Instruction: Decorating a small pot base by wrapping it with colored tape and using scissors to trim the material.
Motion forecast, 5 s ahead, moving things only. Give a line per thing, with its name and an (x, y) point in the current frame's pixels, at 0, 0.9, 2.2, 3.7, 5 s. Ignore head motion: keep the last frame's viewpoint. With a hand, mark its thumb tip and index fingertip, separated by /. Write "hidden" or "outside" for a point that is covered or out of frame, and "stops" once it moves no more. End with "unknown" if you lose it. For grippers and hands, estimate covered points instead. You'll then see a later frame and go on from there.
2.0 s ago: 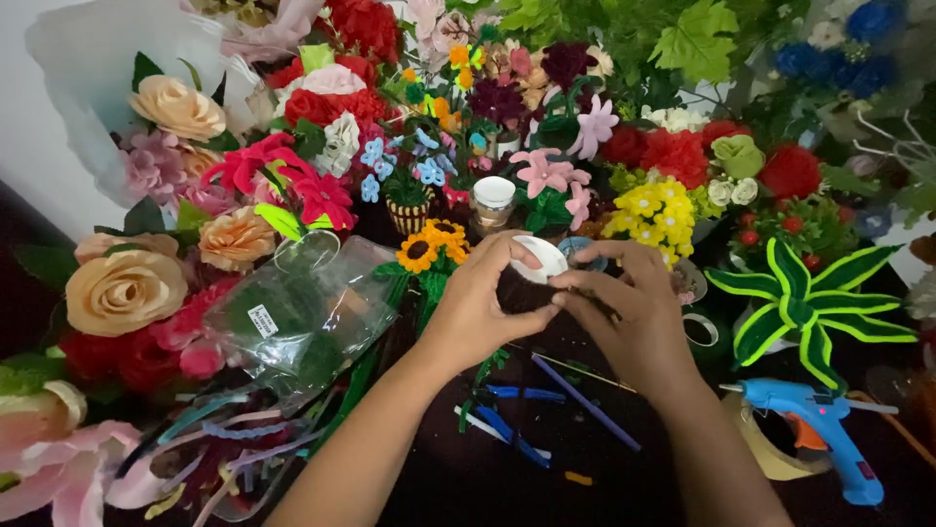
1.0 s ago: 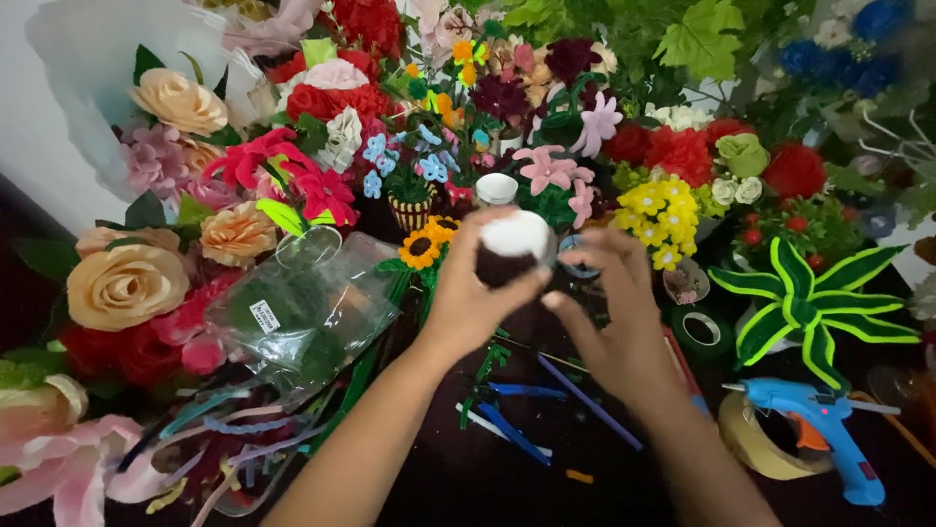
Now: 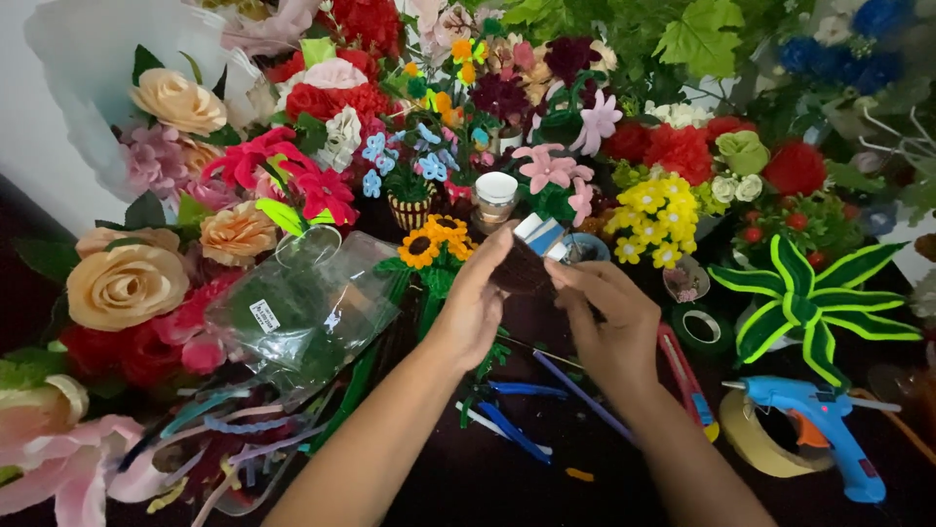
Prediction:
small white pot with blue band and brown wrapping: (529, 252) (490, 244) (494, 245) (466, 237) (504, 250)
blue-handled cutting pliers: (506, 404) (506, 404) (550, 301) (516, 378) (516, 392)
dark brown pipe cleaner: hidden (562, 231) (612, 241) hidden hidden
left hand: (512, 231)/(521, 216) (501, 250)/(489, 214) (508, 250)/(502, 216) (463, 229)/(465, 199) (532, 270)/(505, 215)
right hand: (561, 285)/(548, 262) (562, 311)/(566, 311) (550, 317)/(536, 299) (499, 404)/(523, 354) (541, 260)/(547, 265)

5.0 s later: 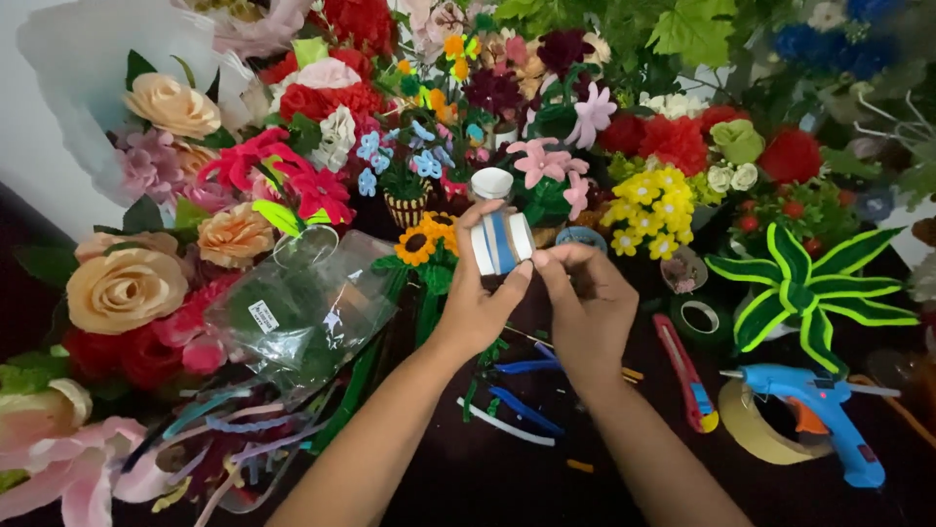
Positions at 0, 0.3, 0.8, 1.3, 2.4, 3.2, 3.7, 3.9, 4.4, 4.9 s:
small white pot with blue band and brown wrapping: (500, 244) (493, 242) (503, 248) (483, 230) (472, 229) (509, 279) (468, 291) (379, 259) (383, 259) (449, 276)
dark brown pipe cleaner: hidden hidden hidden hidden hidden (584, 250) (574, 276) hidden hidden hidden
pipe-cleaner sunflowers in a small pot: (427, 247) (427, 247) (427, 247) (427, 247) (427, 247) (427, 247) (427, 247) (427, 247) (445, 246) (443, 234)
left hand: (528, 263)/(500, 209) (523, 263)/(489, 205) (530, 278)/(507, 212) (502, 253)/(476, 189) (486, 229)/(471, 182) (540, 321)/(516, 252) (486, 311)/(458, 257) (383, 276)/(381, 215) (388, 268)/(379, 220) (461, 285)/(446, 239)
right hand: (536, 252)/(543, 257) (530, 260)/(535, 256) (522, 270)/(519, 269) (536, 273)/(530, 267) (595, 285)/(597, 278) (599, 257)/(595, 247) (550, 290)/(551, 268) (494, 323)/(519, 263) (461, 297)/(491, 242) (545, 245)/(539, 222)

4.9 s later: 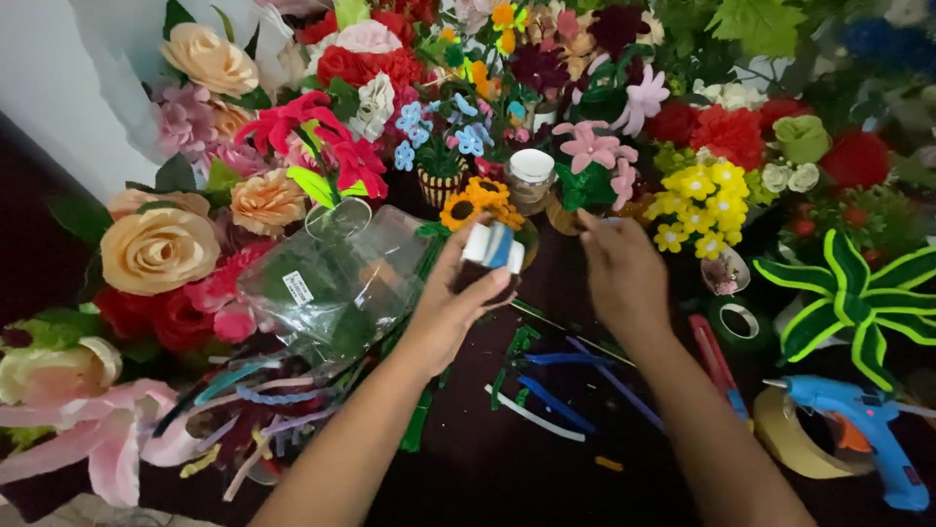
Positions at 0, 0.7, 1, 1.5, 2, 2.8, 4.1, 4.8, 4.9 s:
small white pot with blue band and brown wrapping: (490, 261) (508, 286) (503, 285) (507, 289) (510, 292) (512, 282) (548, 279) stops
left hand: (505, 271)/(487, 221) (549, 317)/(510, 239) (530, 310)/(504, 233) (515, 311)/(512, 237) (518, 314)/(516, 242) (524, 305)/(505, 234) (577, 308)/(546, 255) (535, 268)/(535, 264) (536, 266)/(537, 264)
right hand: (587, 235)/(581, 210) (589, 282)/(570, 277) (568, 296)/(548, 293) (556, 304)/(536, 299) (552, 309)/(536, 306) (557, 286)/(548, 290) (592, 297)/(574, 283) (584, 301)/(573, 287) (584, 301)/(571, 286)

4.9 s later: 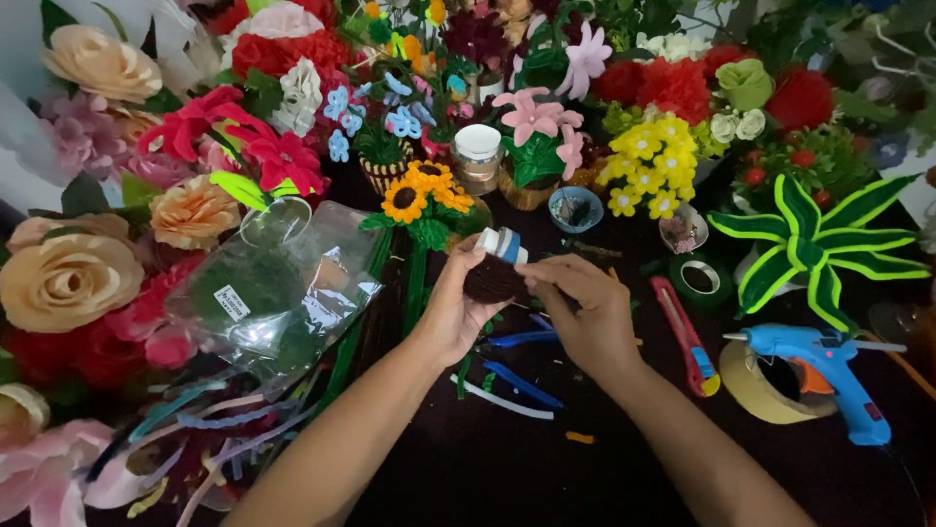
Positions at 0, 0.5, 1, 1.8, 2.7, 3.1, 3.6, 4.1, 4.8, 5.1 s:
small white pot with blue band and brown wrapping: (496, 266) (500, 271) (489, 262) (463, 244) (472, 249) (472, 249) (473, 250) (476, 256) (509, 263) (505, 262)
blue-handled cutting pliers: (512, 360) (512, 360) (512, 360) (539, 296) (522, 281) (524, 279) (538, 284) (512, 328) (523, 341) (523, 341)
dark brown pipe cleaner: hidden hidden (506, 253) (513, 221) (534, 239) (534, 238) hidden hidden hidden hidden
left hand: (484, 248)/(489, 244) (491, 257)/(500, 248) (484, 241)/(490, 238) (448, 231)/(444, 210) (475, 250)/(465, 227) (475, 247)/(463, 225) (478, 248)/(466, 227) (476, 252)/(471, 224) (520, 279)/(506, 232) (526, 282)/(498, 233)
right hand: (534, 278)/(519, 265) (530, 279)/(518, 268) (537, 285)/(533, 271) (542, 308)/(524, 285) (526, 292)/(510, 287) (525, 290)/(512, 297) (528, 282)/(530, 278) (509, 351)/(527, 306) (534, 276)/(523, 285) (536, 272)/(533, 278)

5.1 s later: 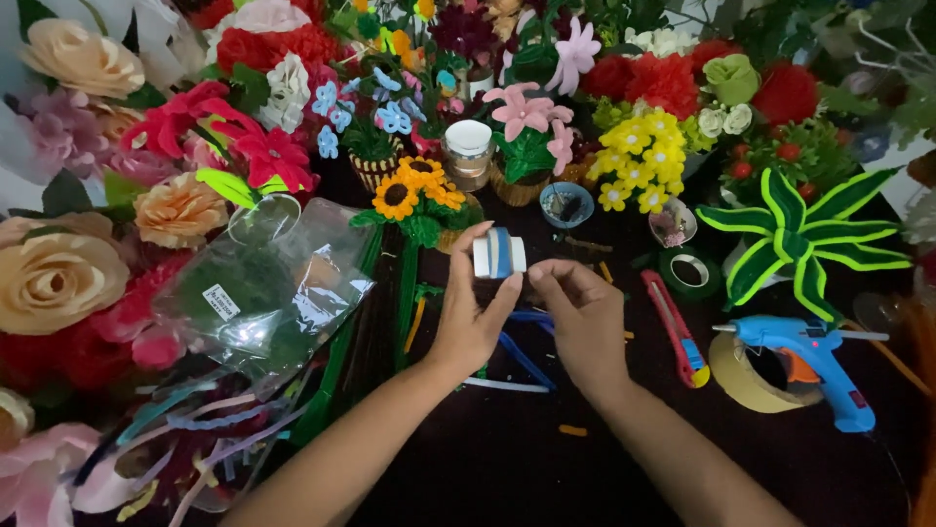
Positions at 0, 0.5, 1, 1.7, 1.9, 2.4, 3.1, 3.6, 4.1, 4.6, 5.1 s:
small white pot with blue band and brown wrapping: (499, 258) (502, 256) (507, 256) (436, 231) (431, 228) (467, 243) (483, 253) (483, 255) (489, 259) (488, 261) (500, 285)
dark brown pipe cleaner: hidden hidden hidden hidden hidden hidden (507, 244) (488, 249) (476, 245) (476, 244) hidden
left hand: (520, 277)/(492, 228) (524, 281)/(490, 223) (527, 281)/(501, 220) (399, 222)/(448, 208) (394, 218)/(442, 205) (453, 224)/(467, 204) (510, 270)/(487, 217) (506, 259)/(490, 216) (496, 247)/(499, 222) (500, 255)/(497, 228) (535, 297)/(532, 251)
right hand: (529, 267)/(527, 273) (523, 277)/(523, 274) (523, 276)/(512, 274) (561, 257)/(558, 248) (544, 254)/(541, 242) (551, 236)/(557, 225) (524, 261)/(521, 241) (513, 270)/(510, 257) (518, 279)/(507, 262) (515, 283)/(504, 269) (527, 280)/(511, 262)

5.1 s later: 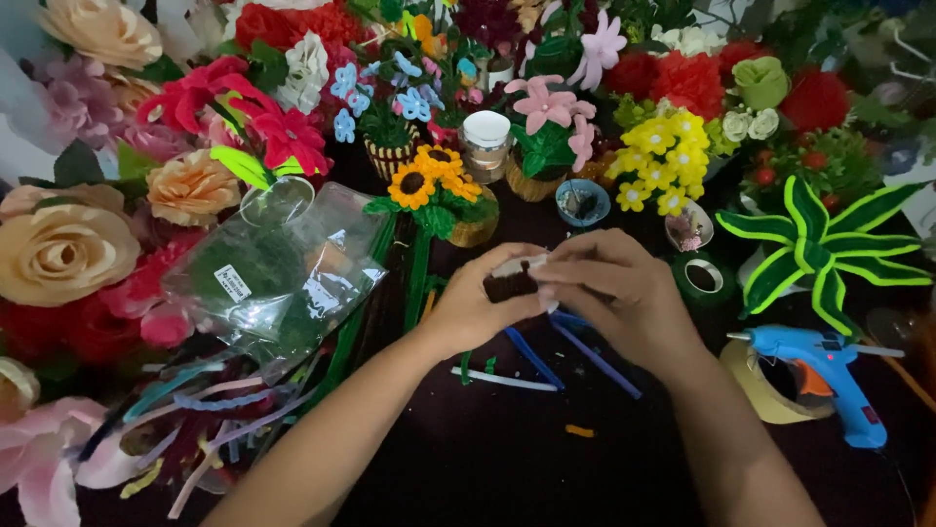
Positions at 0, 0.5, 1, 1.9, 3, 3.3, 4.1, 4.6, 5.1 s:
small white pot with blue band and brown wrapping: (518, 281) (519, 283) (519, 283) (511, 267) (515, 262) (513, 259) (496, 256) (497, 254) (507, 254)
left hand: (553, 296)/(551, 248) (553, 308)/(548, 253) (555, 313)/(550, 249) (544, 305)/(529, 233) (529, 250)/(537, 217) (517, 256)/(523, 226) (526, 283)/(482, 222) (530, 282)/(486, 222) (539, 286)/(506, 221)
right hand: (547, 277)/(533, 259) (542, 286)/(532, 265) (545, 287)/(534, 261) (539, 289)/(538, 261) (536, 272)/(531, 258) (535, 271)/(542, 265) (529, 276)/(536, 264) (526, 282)/(529, 274) (525, 277)/(521, 281)

